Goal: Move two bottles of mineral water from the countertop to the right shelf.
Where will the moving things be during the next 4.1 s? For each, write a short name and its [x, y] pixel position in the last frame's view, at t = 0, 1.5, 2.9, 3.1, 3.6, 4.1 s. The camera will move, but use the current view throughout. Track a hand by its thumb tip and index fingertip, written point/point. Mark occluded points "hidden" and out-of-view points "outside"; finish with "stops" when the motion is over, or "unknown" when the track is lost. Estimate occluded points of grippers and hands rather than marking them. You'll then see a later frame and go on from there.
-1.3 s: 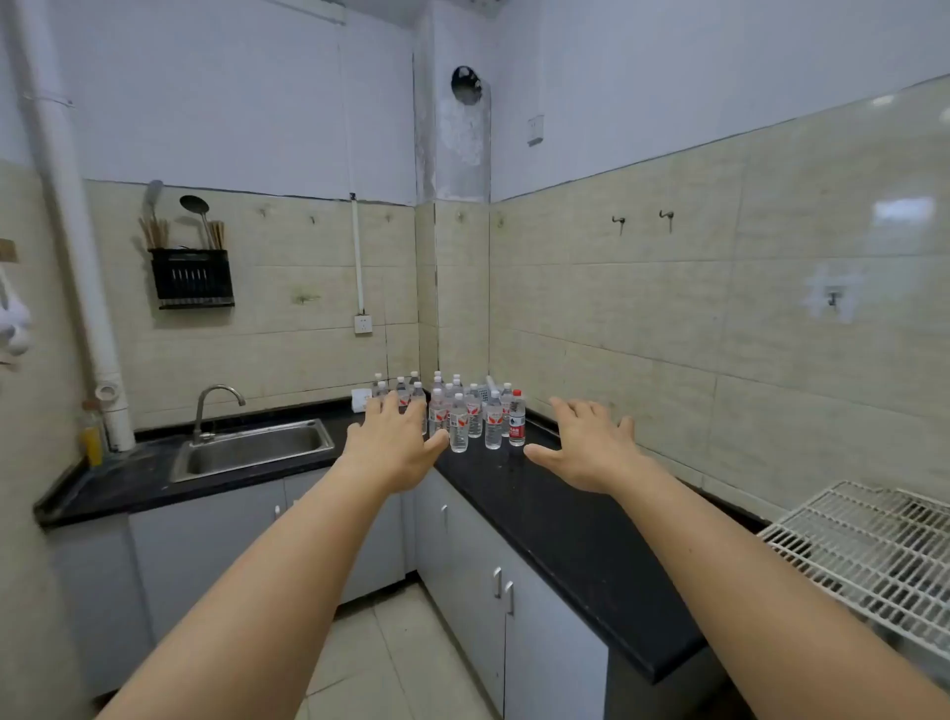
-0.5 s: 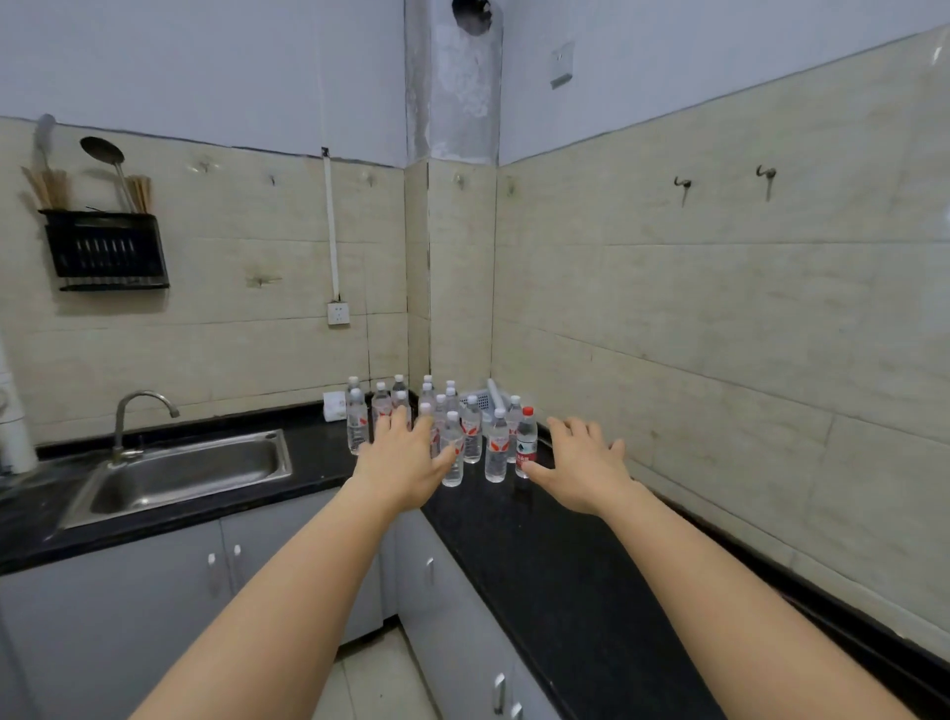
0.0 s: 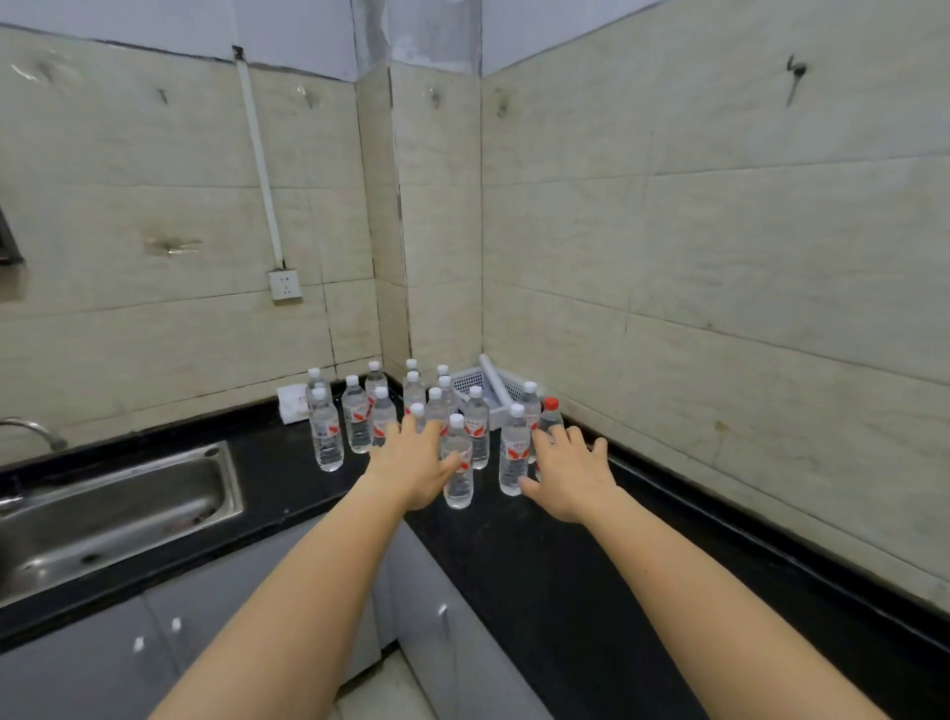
left hand: [459, 447]/[437, 418] [462, 433]/[454, 432] unknown
right hand: [519, 476]/[536, 436] [508, 443]/[516, 439] unknown

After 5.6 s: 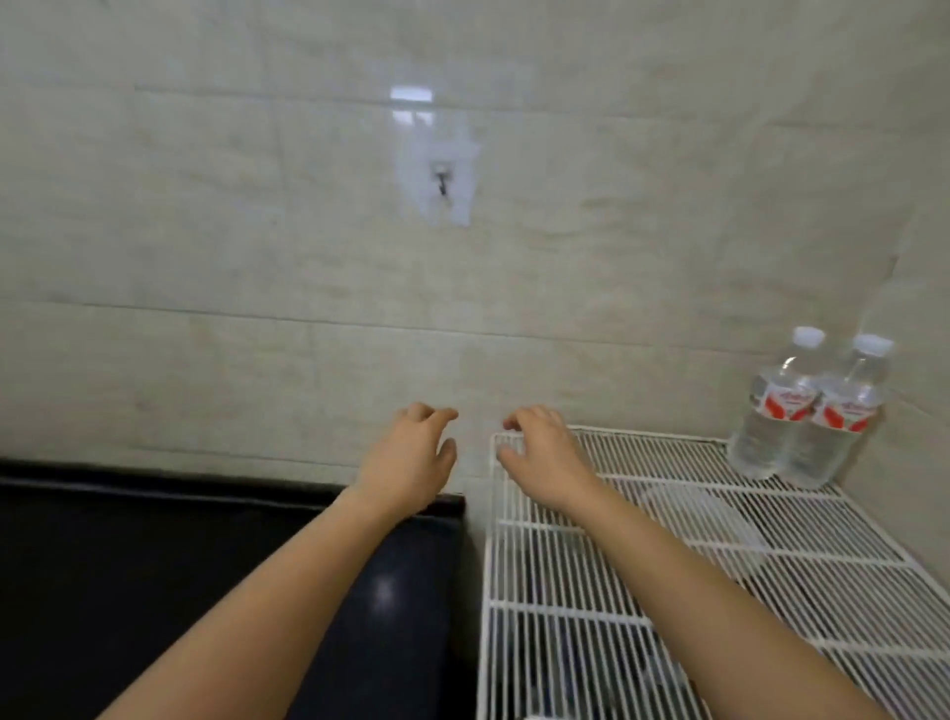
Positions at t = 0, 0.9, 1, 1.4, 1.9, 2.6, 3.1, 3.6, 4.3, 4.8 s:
white-capped water bottle: hidden outside outside outside outside outside outside [325, 594] [680, 446] [678, 397]
red-capped water bottle: hidden outside outside outside outside outside [77, 644] [477, 627] [787, 470] [732, 411]
left hand: [454, 432]/[453, 401] outside outside outside outside outside outside [331, 489]/[370, 425] [736, 366]/[720, 338] [717, 332]/[701, 313]
right hand: [499, 440]/[505, 422] outside outside outside outside outside outside/[31, 552] [458, 497]/[483, 510] [792, 385]/[823, 387] [744, 346]/[763, 351]

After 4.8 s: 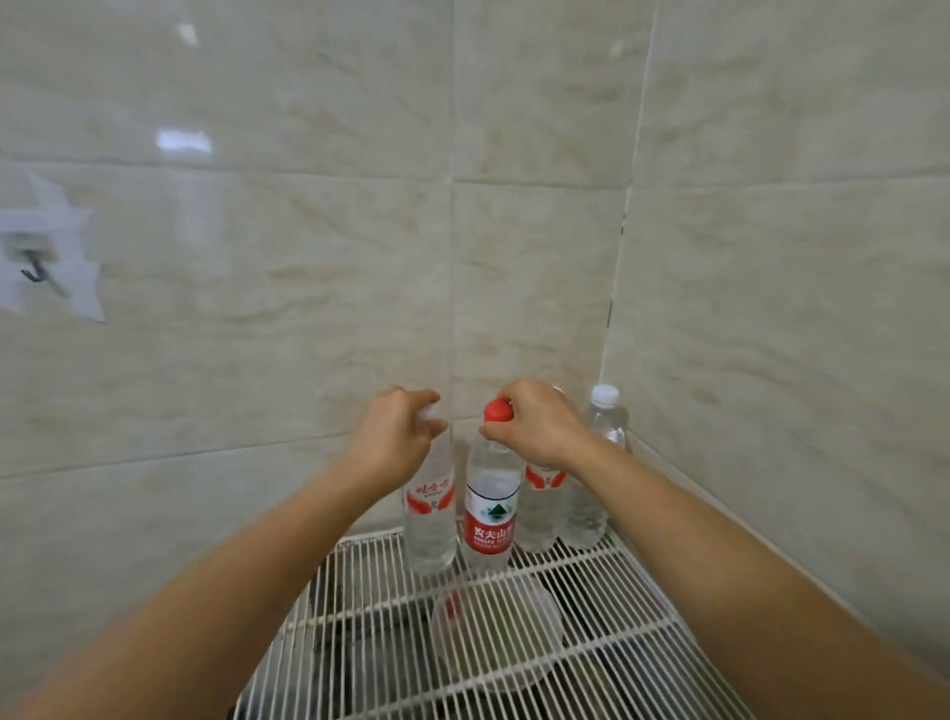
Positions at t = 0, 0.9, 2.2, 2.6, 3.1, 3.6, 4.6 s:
left hand: [446, 417]/[434, 392] [455, 416]/[452, 382] unknown

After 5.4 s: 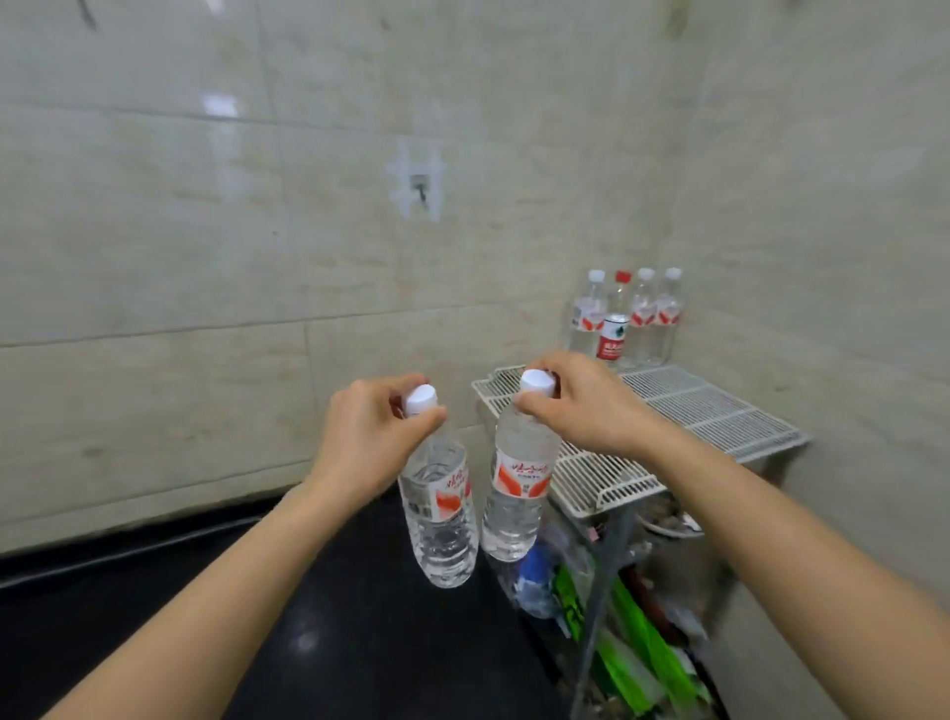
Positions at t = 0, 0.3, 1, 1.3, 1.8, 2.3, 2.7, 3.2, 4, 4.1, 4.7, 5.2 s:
white-capped water bottle: [438, 497] [532, 392] [657, 345] [663, 332] [661, 330] [662, 330] [663, 331] [664, 330] [664, 322] stops
white-capped water bottle: [521, 474] [619, 389] [702, 333] [699, 330] [689, 327] [689, 327] [689, 327] stops
left hand: [446, 411]/[431, 403] [560, 305]/[551, 279] [671, 293]/[678, 282] [680, 285]/[673, 273] [678, 284]/[671, 274] [683, 285]/[673, 274] [684, 290]/[671, 272] [682, 292]/[669, 271] [516, 395]/[502, 381] [462, 434]/[447, 417] outside outside
right hand: [513, 397]/[534, 403] [620, 319]/[635, 322] [704, 285]/[714, 281] [704, 283]/[700, 281] [696, 285]/[694, 283] [692, 287]/[690, 285] [692, 288]/[692, 287] [694, 292]/[690, 282] [542, 391]/[532, 374] [495, 425]/[483, 407] outside outside

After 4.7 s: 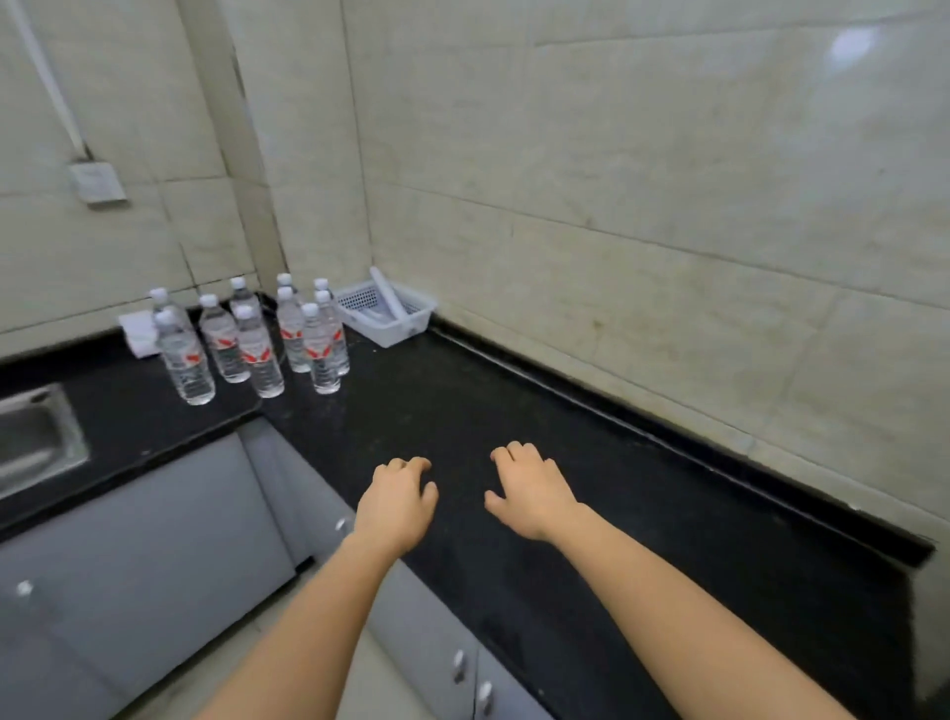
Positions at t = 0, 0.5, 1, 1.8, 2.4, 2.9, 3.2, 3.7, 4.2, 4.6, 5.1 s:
white-capped water bottle: [258, 353] [258, 353] [258, 353] [261, 359] [306, 383] [419, 443] [516, 515] [940, 613] outside outside outside
white-capped water bottle: [319, 350] [319, 350] [319, 350] [312, 352] [354, 392] [462, 468] [581, 567] outside outside outside outside
left hand: [431, 478]/[426, 459] [309, 387]/[308, 377] [259, 347]/[258, 334] [248, 322]/[246, 312] [297, 336]/[303, 337] [422, 400]/[428, 387] [539, 464]/[548, 441] outside outside outside outside
right hand: [486, 487]/[495, 455] [361, 396]/[372, 375] [311, 352]/[325, 333] [296, 320]/[305, 312] [345, 360]/[347, 353] [462, 433]/[467, 422] [593, 516]/[601, 505] outside unknown

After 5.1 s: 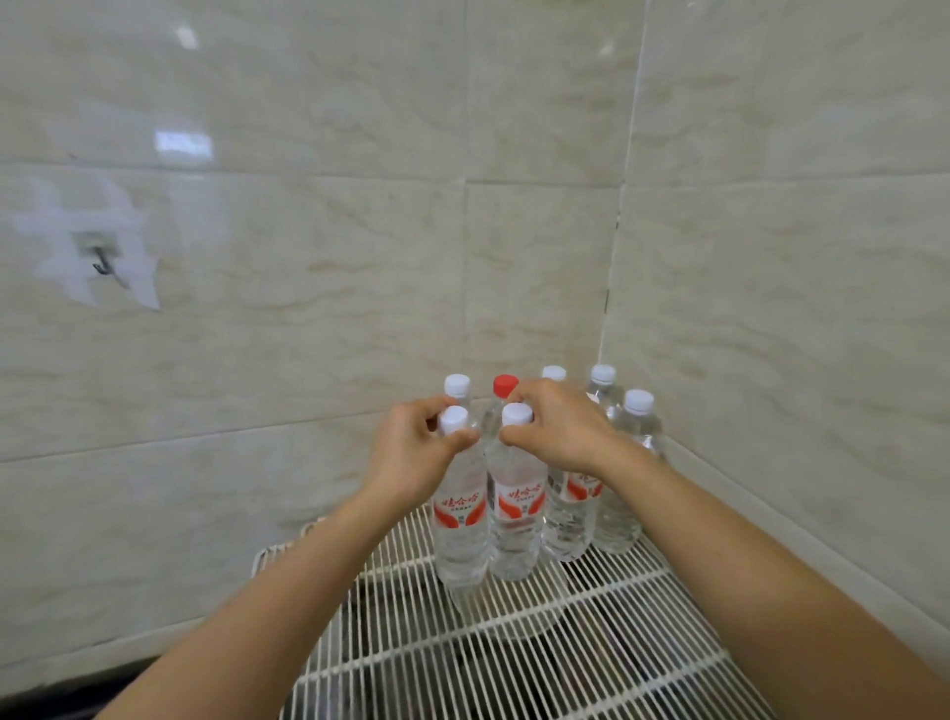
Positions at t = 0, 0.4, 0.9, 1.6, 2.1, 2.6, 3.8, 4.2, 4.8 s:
white-capped water bottle: [459, 502] [463, 496] [465, 498] [443, 531] hidden hidden hidden hidden hidden
white-capped water bottle: [515, 497] [520, 490] [519, 491] [512, 475] hidden hidden hidden hidden hidden
left hand: [480, 427]/[475, 423] [482, 425]/[474, 411] [486, 429]/[473, 396] [345, 482]/[337, 439] outside unknown
right hand: [503, 430]/[512, 425] [512, 425]/[530, 425] [509, 430]/[523, 425] [389, 465]/[392, 434] outside unknown

